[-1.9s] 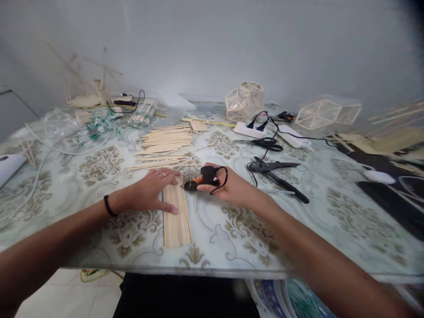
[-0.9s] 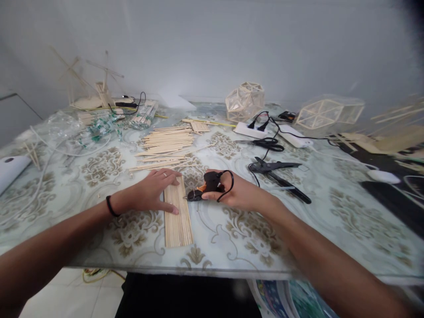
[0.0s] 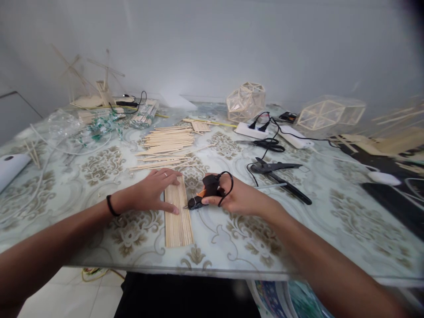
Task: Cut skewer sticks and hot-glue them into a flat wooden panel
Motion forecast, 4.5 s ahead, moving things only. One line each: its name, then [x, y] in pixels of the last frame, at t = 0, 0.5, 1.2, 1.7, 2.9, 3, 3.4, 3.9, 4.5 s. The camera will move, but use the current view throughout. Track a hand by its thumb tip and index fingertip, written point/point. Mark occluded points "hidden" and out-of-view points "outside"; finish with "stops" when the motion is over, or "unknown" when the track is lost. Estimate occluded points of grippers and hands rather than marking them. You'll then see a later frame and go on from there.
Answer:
black and orange hot glue gun: [206, 191] [205, 185] [204, 183] [204, 180] [203, 178] [202, 178] [203, 177] [202, 175] [202, 173]
left hand: [180, 216]/[180, 187] [179, 216]/[180, 187] [180, 217]/[180, 187] [179, 217]/[180, 187] [179, 215]/[184, 179] stops
right hand: [200, 202]/[202, 200] [198, 195]/[200, 193] [198, 192]/[198, 190] [198, 188]/[198, 185] [198, 185]/[195, 183] [198, 185]/[195, 182] [197, 184]/[195, 182] [196, 182]/[194, 181] [194, 179]/[198, 177]

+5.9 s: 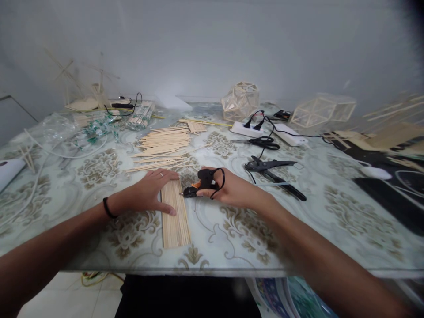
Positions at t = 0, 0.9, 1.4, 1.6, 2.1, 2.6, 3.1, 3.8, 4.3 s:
black and orange hot glue gun: [201, 184] [204, 196] [203, 197] [203, 196] [203, 192] [203, 195] [204, 197] [203, 199] [203, 194]
right hand: [196, 194]/[201, 193] [198, 210]/[203, 205] [197, 210]/[200, 205] [196, 208]/[199, 203] [195, 202]/[201, 198] [196, 204]/[205, 198] [198, 207]/[205, 204] [196, 210]/[205, 206] [197, 202]/[206, 198]

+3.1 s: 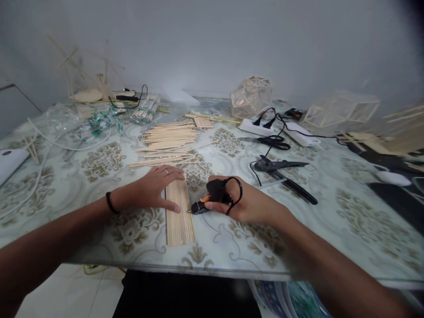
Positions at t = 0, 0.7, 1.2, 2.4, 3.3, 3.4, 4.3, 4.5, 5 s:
black and orange hot glue gun: [211, 195] [210, 197] [210, 192] [211, 180] [211, 191] [211, 187] [206, 172] [202, 173] [203, 175]
right hand: [204, 205]/[211, 203] [202, 209]/[212, 204] [203, 200]/[213, 196] [203, 186]/[207, 187] [205, 203]/[206, 199] [204, 197]/[204, 195] [198, 177]/[203, 177] [197, 176]/[203, 176] [197, 179]/[203, 180]

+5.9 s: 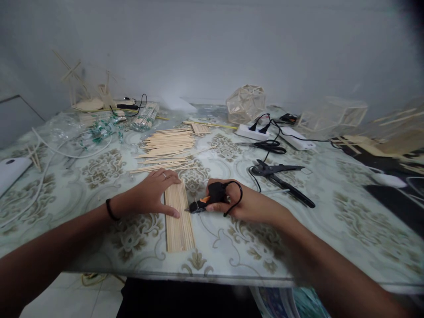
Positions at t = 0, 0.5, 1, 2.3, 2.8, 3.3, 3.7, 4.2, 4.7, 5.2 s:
left hand: [179, 220]/[182, 184] [178, 219]/[183, 185] [178, 219]/[184, 184] [178, 211]/[182, 186] stops
right hand: [204, 209]/[210, 204] [203, 209]/[207, 204] [201, 197]/[205, 195] [201, 202]/[206, 200] stops

